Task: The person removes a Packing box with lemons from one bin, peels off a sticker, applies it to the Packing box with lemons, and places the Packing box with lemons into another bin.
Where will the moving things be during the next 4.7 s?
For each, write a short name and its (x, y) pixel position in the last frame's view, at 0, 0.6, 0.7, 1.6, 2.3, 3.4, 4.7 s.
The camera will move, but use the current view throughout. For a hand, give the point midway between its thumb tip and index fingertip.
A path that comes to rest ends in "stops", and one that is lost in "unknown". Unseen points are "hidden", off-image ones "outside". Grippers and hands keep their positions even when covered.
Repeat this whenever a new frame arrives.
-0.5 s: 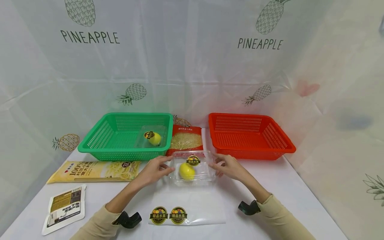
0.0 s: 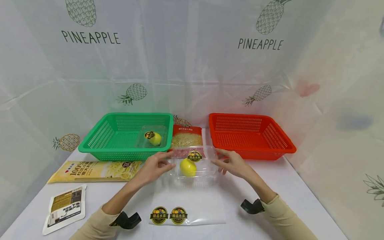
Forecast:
clear plastic box with lemon and sticker: (193, 163) (190, 153) (188, 150) (166, 135) (139, 131) (121, 129) (118, 132)
left hand: (175, 161) (168, 151) (166, 148) (141, 127) (113, 125) (99, 129) (100, 137)
right hand: (214, 158) (212, 148) (209, 145) (184, 124) (157, 123) (139, 118) (128, 133)

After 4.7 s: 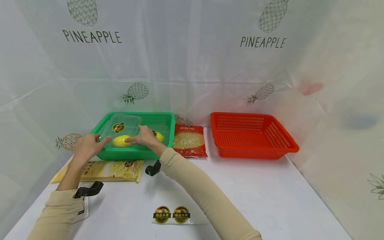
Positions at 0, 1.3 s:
left hand: (102, 137) (105, 144)
right hand: (130, 132) (130, 141)

